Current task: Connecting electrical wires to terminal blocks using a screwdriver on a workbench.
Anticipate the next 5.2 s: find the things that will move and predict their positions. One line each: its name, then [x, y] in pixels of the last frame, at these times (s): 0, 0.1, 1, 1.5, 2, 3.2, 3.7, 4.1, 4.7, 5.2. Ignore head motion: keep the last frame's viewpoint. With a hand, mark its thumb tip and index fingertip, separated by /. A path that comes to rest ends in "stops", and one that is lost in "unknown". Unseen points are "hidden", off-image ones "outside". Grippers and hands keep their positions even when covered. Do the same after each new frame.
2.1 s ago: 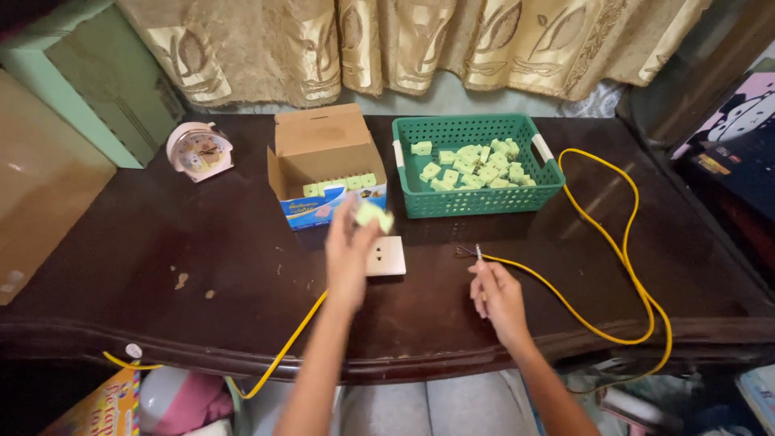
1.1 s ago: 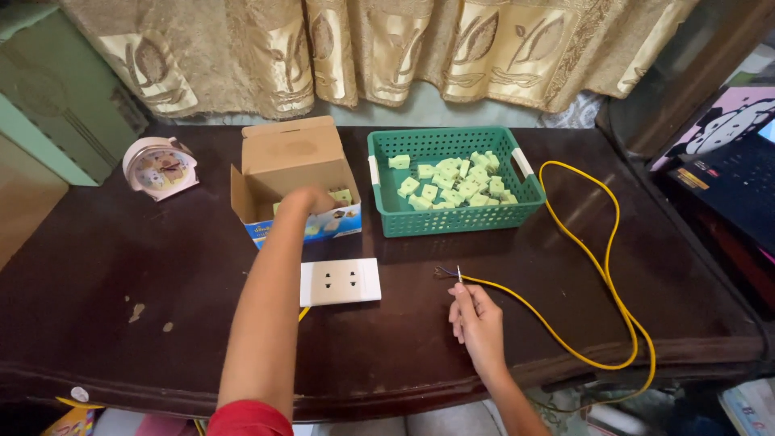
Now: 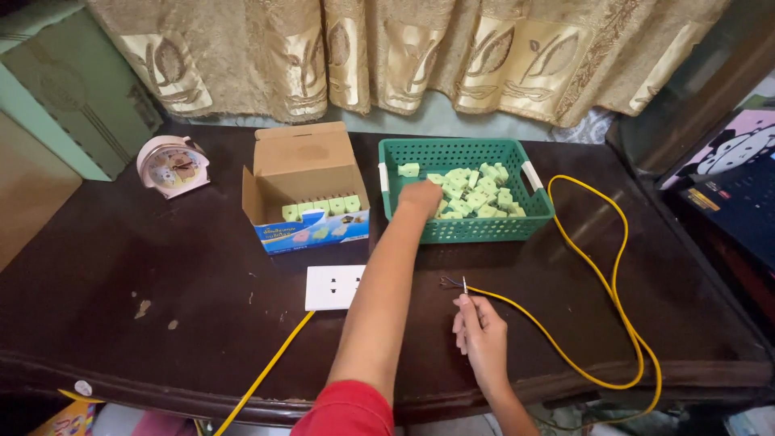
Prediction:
red and yellow screwdriver: [466, 292] [465, 293] [485, 300] [434, 310] [430, 307] [420, 309] [409, 313] [418, 316] stops
light green electrical plug: hidden hidden [426, 317] [415, 330] [414, 331] [412, 333] [414, 339] [410, 333] stops
left hand: [420, 203]/[427, 209] [432, 214]/[425, 206] [429, 332]/[431, 301] [418, 344]/[411, 319] [417, 346]/[410, 322] [415, 347]/[410, 328] [415, 348]/[413, 331] [412, 347]/[406, 327] stops
right hand: [464, 297]/[453, 308] [464, 297]/[453, 309] [483, 300]/[501, 289] [435, 301]/[438, 281] [430, 300]/[430, 278] [418, 295]/[426, 288] [416, 294]/[394, 279] [421, 303]/[418, 294] [418, 297]/[413, 291] [413, 298]/[425, 290]

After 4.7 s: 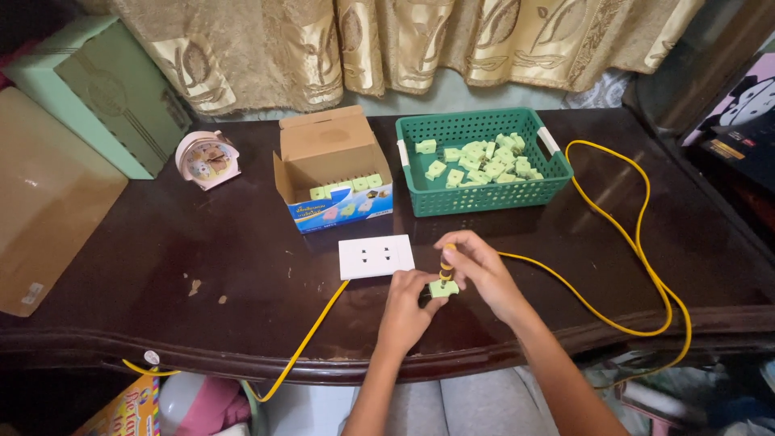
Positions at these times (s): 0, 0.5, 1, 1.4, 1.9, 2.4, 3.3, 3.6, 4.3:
right hand: [449, 251]/[444, 247] [445, 253]/[455, 246] [444, 257]/[452, 244] [463, 239]/[443, 228] [458, 245]/[444, 235] [457, 244]/[444, 239] [448, 252]/[455, 242] [460, 245]/[442, 238] [450, 251]/[452, 236]

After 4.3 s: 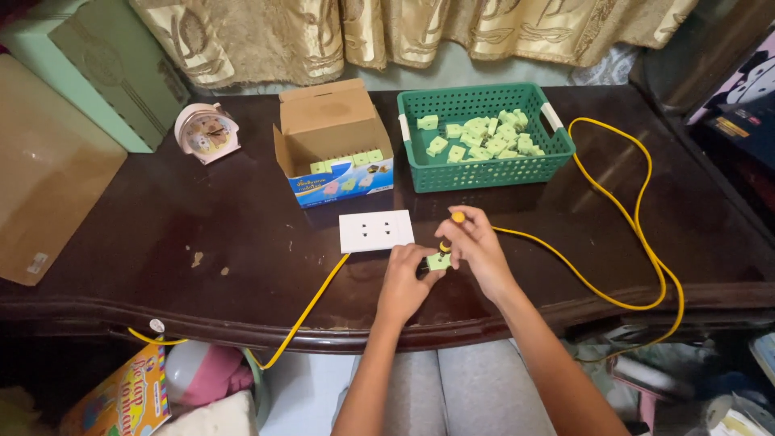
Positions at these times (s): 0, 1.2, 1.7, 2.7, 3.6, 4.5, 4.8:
red and yellow screwdriver: [451, 235] [465, 236] [465, 238] [484, 230] [478, 238] [462, 243] [464, 243]
light green electrical plug: [438, 260] [443, 283] [442, 281] [442, 283] [441, 285] [436, 275] [436, 275]
left hand: [443, 275]/[436, 257] [444, 299]/[429, 254] [449, 288]/[426, 263] [459, 300]/[432, 259] [444, 291]/[435, 273] [416, 264]/[416, 265] [417, 258]/[414, 262]
right hand: [448, 224]/[450, 209] [480, 215]/[474, 217] [486, 221]/[479, 222] [476, 237]/[486, 238] [471, 245]/[485, 237] [468, 236]/[455, 233] [464, 240]/[454, 239]

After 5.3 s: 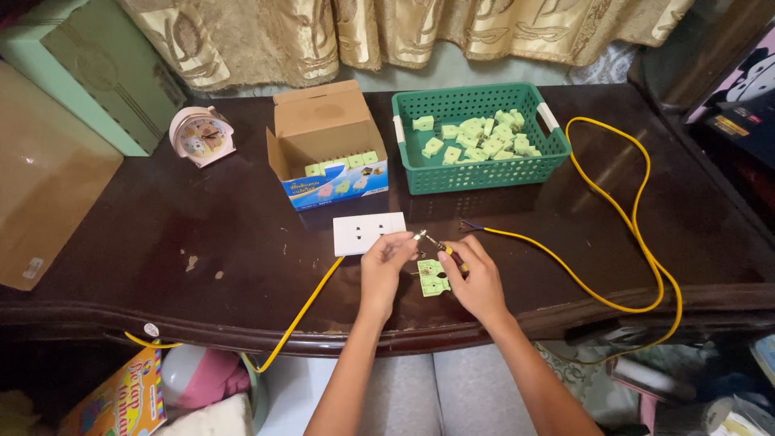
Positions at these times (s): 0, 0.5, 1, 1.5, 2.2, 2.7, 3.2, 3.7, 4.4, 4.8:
left hand: [413, 243]/[411, 234] [417, 247]/[416, 235] [417, 245]/[414, 234] [417, 248]/[414, 236] [419, 249]/[417, 240] [414, 253]/[412, 243] [413, 255]/[411, 244] [414, 257]/[412, 245] [418, 258]/[415, 249] [410, 254]/[408, 245]

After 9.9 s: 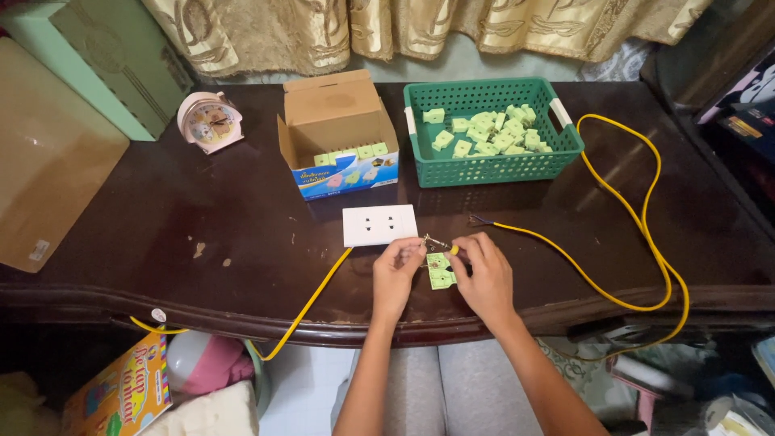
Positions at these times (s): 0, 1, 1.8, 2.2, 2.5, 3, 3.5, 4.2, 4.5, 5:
small metal plug prong: [429, 265] [429, 265] [429, 265] [429, 265] [429, 265] [429, 265] [429, 265] [429, 265] [428, 265] [423, 250]
left hand: [426, 249]/[423, 240] [426, 249]/[423, 240] [426, 250]/[425, 241] [427, 251]/[425, 241] [426, 251]/[424, 241] [427, 251]/[424, 241] [426, 251]/[425, 241] [412, 255]/[415, 251] [418, 261]/[417, 261] [424, 254]/[423, 257]

